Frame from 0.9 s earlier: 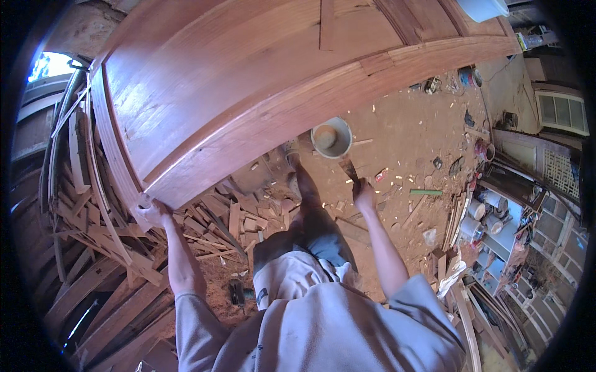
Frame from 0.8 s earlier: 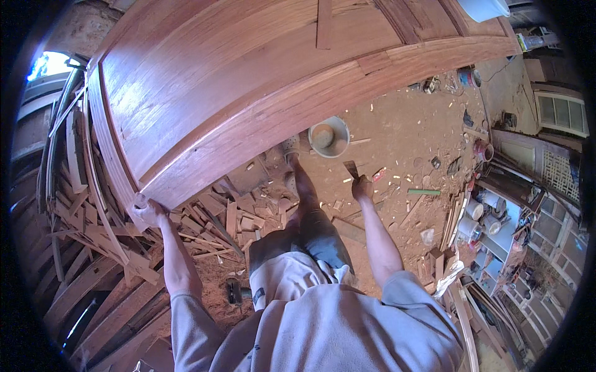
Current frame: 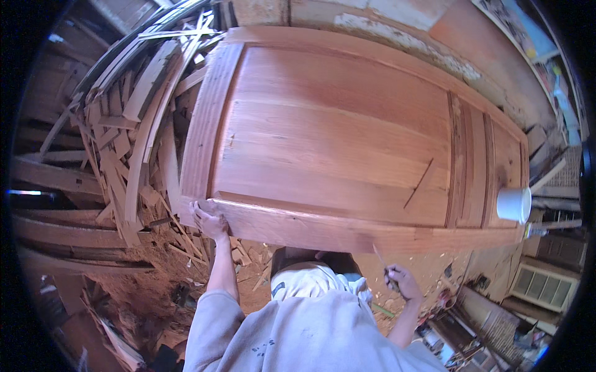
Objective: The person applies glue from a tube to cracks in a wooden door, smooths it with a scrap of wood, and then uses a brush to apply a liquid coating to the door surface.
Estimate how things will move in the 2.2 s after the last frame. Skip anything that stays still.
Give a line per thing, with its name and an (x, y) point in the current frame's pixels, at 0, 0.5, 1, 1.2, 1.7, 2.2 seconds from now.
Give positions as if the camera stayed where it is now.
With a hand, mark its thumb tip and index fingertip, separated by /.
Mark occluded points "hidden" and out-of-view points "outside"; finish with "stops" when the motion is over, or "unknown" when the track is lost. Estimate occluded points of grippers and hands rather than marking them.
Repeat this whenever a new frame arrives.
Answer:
metal putty knife: (384, 265) (391, 118) (361, 74) (349, 68) (313, 66) (370, 95)
right hand: (388, 273)/(385, 275) (403, 130)/(401, 117) (372, 82)/(361, 74) (362, 73)/(351, 67) (325, 69)/(314, 62) (386, 101)/(376, 91)

